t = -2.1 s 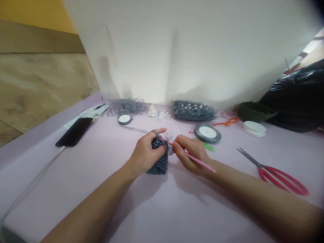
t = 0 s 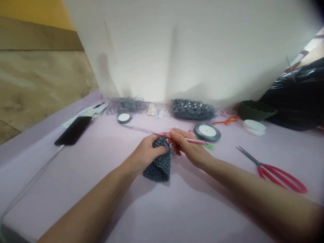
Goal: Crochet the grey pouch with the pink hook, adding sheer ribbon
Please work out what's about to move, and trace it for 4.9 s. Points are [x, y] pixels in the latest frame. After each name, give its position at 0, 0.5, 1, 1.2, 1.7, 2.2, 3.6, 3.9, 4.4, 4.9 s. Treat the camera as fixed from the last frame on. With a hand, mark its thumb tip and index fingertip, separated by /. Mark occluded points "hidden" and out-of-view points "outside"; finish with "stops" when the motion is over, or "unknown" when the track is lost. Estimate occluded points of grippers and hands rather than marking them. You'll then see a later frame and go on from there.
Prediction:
grey crocheted pouch: [158, 163] [157, 165] [163, 155] [164, 156] [161, 154] [158, 153] [155, 146] [157, 145] [156, 148] [154, 149]
pink crochet hook: [184, 139] [185, 140] [193, 140] [190, 140] [188, 139] [187, 139] [189, 138] [192, 136] [192, 137] [191, 144]
sheer grey ribbon strand: [146, 131] [146, 131] [151, 127] [152, 128] [151, 129] [150, 128] [149, 126] [152, 128] [151, 123] [151, 125]
left hand: [170, 147]/[170, 142] [172, 153]/[177, 145] [164, 138]/[164, 121] [164, 142]/[165, 124] [162, 141]/[163, 126] [158, 141]/[160, 125] [156, 138]/[157, 123] [151, 127]/[152, 134] [161, 138]/[156, 117] [156, 139]/[154, 116]
right hand: [168, 131]/[172, 143] [170, 132]/[173, 143] [176, 133]/[177, 143] [176, 132]/[178, 142] [176, 130]/[176, 141] [177, 130]/[173, 140] [178, 129]/[170, 137] [180, 127]/[173, 136] [181, 128]/[172, 137] [178, 135]/[171, 145]

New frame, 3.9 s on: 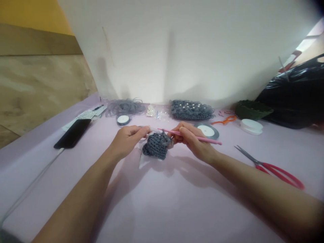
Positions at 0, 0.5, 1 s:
pink crochet hook: [190, 136] [190, 137] [189, 144]
left hand: [150, 128]/[151, 135] [160, 139]/[155, 118] [155, 140]/[153, 118]
right hand: [178, 128]/[172, 137] [179, 129]/[171, 138] [176, 135]/[169, 145]

